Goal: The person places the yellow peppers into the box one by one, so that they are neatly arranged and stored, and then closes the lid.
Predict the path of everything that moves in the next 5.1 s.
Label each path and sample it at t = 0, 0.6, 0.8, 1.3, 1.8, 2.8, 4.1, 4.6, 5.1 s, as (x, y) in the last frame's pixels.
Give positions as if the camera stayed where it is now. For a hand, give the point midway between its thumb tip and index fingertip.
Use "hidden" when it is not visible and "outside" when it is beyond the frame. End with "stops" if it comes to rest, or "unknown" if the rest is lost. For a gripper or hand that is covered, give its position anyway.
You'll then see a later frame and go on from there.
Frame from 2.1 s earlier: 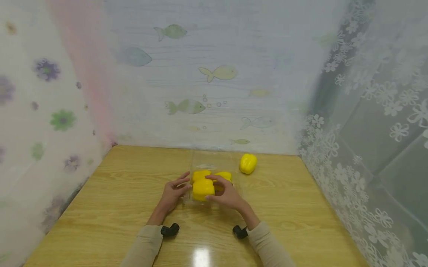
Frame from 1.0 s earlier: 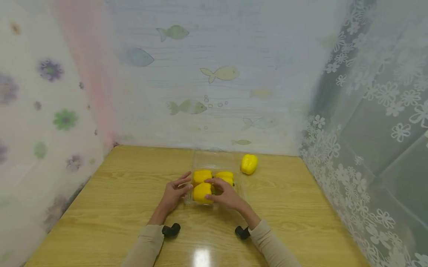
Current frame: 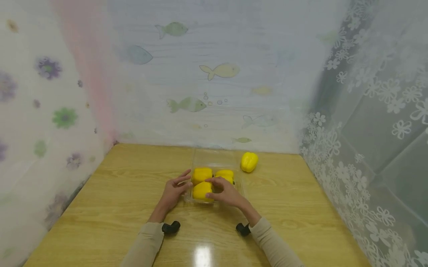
right hand: (203, 188) (205, 188) (206, 186) (206, 187) (205, 188) (243, 157) (250, 163) stops

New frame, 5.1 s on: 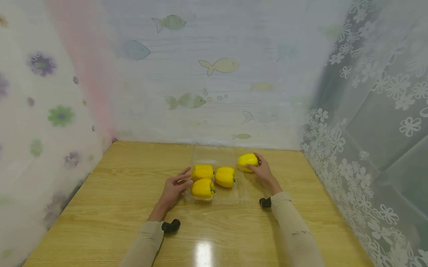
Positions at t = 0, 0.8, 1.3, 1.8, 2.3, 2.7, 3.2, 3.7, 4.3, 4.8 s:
yellow bell pepper: (248, 163) (248, 164) (251, 165) (254, 162) (252, 158) (244, 164) (233, 178) (228, 185) stops
right hand: (249, 159) (249, 160) (251, 160) (254, 159) (253, 156) (245, 161) (232, 174) (228, 182) stops

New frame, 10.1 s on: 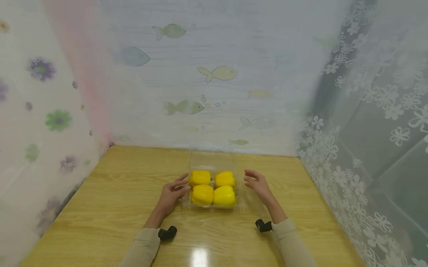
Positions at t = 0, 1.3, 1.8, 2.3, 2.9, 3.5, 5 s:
right hand: (244, 173) (234, 164) (234, 162) (234, 159) (235, 155) (234, 154) (236, 157)

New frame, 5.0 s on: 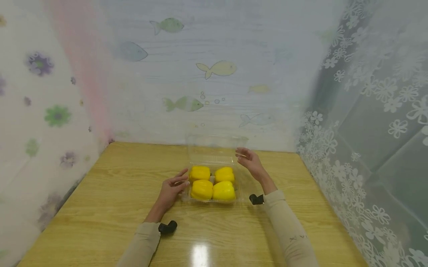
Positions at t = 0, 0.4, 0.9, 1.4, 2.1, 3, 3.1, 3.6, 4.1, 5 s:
right hand: (236, 153) (236, 155) (239, 157) (240, 160) (240, 174) (240, 187) (240, 188) (239, 186) (239, 184) (238, 189)

